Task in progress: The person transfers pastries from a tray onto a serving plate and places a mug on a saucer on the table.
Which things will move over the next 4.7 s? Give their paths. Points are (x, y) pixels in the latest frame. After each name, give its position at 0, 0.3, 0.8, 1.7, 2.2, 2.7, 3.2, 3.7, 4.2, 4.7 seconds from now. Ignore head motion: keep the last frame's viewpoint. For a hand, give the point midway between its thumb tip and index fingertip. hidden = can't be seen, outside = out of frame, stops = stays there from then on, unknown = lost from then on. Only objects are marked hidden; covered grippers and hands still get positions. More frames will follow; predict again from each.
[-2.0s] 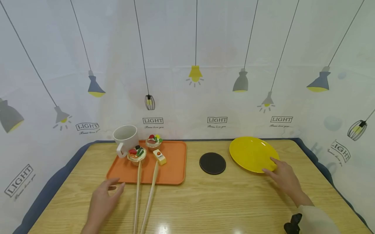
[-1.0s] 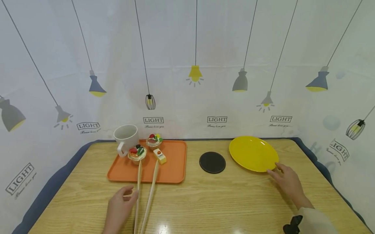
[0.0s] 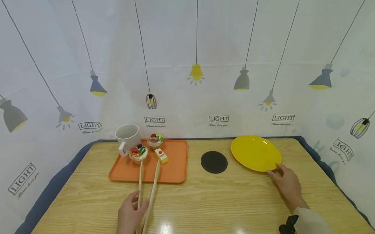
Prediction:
cream-colored tongs: (146, 197) (146, 197) (146, 197) (146, 196) (147, 195) (148, 194) (151, 191) (152, 189) (155, 185) (157, 183)
left hand: (147, 191) (148, 193) (149, 195) (148, 197) (147, 197) (148, 196) (151, 194) (153, 192) (155, 189) (157, 187)

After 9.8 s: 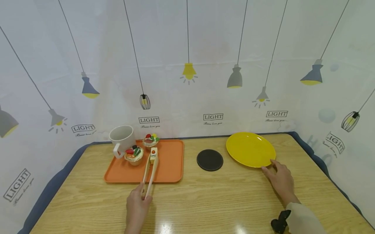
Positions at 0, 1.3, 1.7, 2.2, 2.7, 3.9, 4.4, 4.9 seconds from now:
cream-colored tongs: (147, 181) (150, 179) (153, 177) (156, 175) (160, 173) (175, 166) (184, 164) (189, 162)
yellow and white cake slice: (154, 155) (159, 152) (161, 150) (165, 149) (169, 147) (186, 142) (194, 141) (200, 139)
left hand: (148, 186) (151, 185) (153, 183) (156, 182) (160, 181) (173, 175) (181, 173) (185, 170)

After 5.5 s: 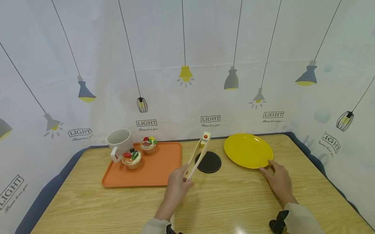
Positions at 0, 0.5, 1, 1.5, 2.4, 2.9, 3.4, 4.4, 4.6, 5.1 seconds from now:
cream-colored tongs: (193, 161) (197, 158) (202, 156) (206, 155) (214, 153) (215, 153) (216, 152) (218, 151) stops
yellow and white cake slice: (205, 139) (208, 138) (214, 136) (218, 135) (226, 136) (229, 136) (230, 136) (232, 137) stops
left hand: (189, 170) (192, 167) (197, 164) (201, 161) (209, 159) (210, 159) (212, 158) (214, 156) stops

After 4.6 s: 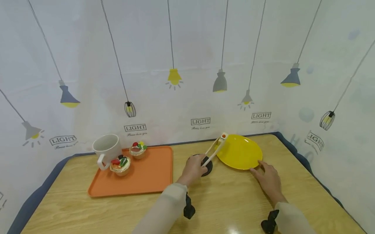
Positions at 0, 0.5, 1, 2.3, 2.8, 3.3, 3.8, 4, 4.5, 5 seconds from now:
cream-colored tongs: (210, 153) (211, 153) (214, 152) (220, 152) stops
yellow and white cake slice: (223, 138) (224, 138) (227, 138) (232, 139) stops
left hand: (205, 159) (207, 157) (210, 157) (216, 157) (218, 157) stops

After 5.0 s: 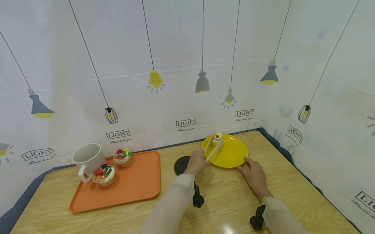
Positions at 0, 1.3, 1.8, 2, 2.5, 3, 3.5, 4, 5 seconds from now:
cream-colored tongs: (209, 151) (206, 152) (203, 152) (201, 153) (197, 153) (191, 154) (186, 156) (182, 158) (170, 164)
left hand: (208, 158) (203, 160) (201, 160) (200, 161) (195, 161) (189, 161) (184, 162) (179, 163) (167, 170)

